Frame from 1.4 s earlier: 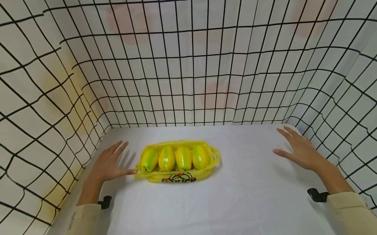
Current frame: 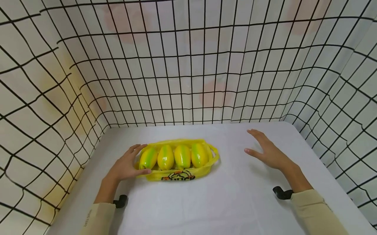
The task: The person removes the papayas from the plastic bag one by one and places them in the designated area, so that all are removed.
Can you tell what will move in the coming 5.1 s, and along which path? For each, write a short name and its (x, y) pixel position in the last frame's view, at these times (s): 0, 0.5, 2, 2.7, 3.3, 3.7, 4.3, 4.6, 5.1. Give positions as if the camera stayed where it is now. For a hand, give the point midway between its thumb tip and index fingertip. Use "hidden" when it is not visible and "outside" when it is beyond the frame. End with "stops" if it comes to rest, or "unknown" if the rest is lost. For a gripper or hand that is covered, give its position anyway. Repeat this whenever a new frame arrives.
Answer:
yellow-green papaya: (199, 155) (199, 155) (199, 155) (200, 155) (202, 153) (210, 147) (219, 146) (224, 146) (225, 148)
right hand: (249, 140) (236, 141) (202, 150) (200, 153) (203, 150) (211, 147) (220, 144) (225, 144) (227, 146)

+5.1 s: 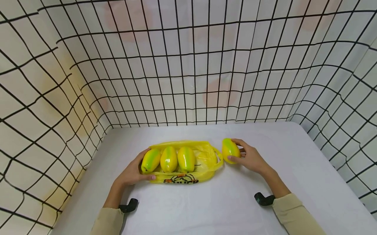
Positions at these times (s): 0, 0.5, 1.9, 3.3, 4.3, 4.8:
yellow-green papaya: (230, 151) (231, 152) (238, 151) stops
right hand: (231, 148) (231, 150) (232, 142) (201, 148) (187, 155) (189, 154)

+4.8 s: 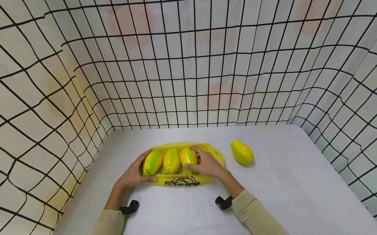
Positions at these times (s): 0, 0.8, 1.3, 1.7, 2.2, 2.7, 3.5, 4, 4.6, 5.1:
yellow-green papaya: (188, 160) (200, 157) (210, 151) (219, 148) (234, 143) (250, 144) (260, 147) (258, 150) (256, 154) (255, 154)
right hand: (190, 155) (201, 150) (211, 146) (221, 143) (236, 138) (252, 137) (262, 140) (259, 144) (256, 147) (256, 148)

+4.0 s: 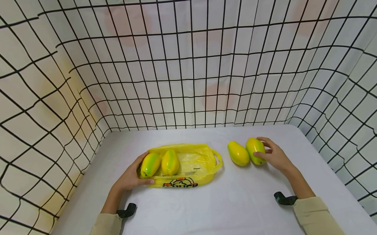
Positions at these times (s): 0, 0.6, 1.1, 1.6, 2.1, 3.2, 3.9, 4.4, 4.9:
right hand: (257, 144) (254, 147) (253, 148) (255, 148) (257, 145) (254, 140) (235, 142) (219, 144) (205, 147)

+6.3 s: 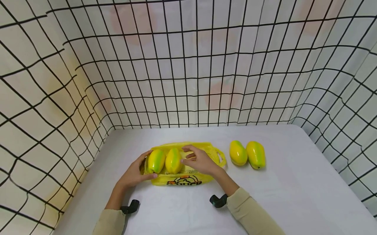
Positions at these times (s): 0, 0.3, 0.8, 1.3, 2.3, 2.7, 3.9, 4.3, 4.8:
yellow-green papaya: (173, 161) (173, 161) (173, 160) (176, 160) (183, 159) (188, 158) (209, 152) (223, 150) (237, 150)
right hand: (184, 154) (180, 155) (176, 156) (178, 156) (184, 154) (190, 153) (212, 149) (226, 145) (240, 144)

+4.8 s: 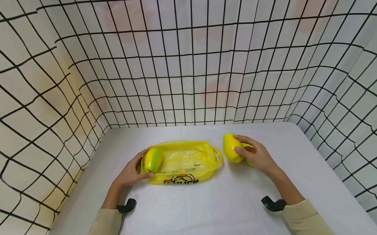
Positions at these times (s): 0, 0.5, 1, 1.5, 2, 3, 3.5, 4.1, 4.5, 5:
yellow-green papaya: (233, 148) (243, 145) (253, 145) (262, 144) (269, 146) (270, 150) stops
right hand: (236, 142) (247, 139) (258, 138) (267, 137) (273, 139) (272, 144) (272, 144) (272, 145) (276, 143) (278, 138)

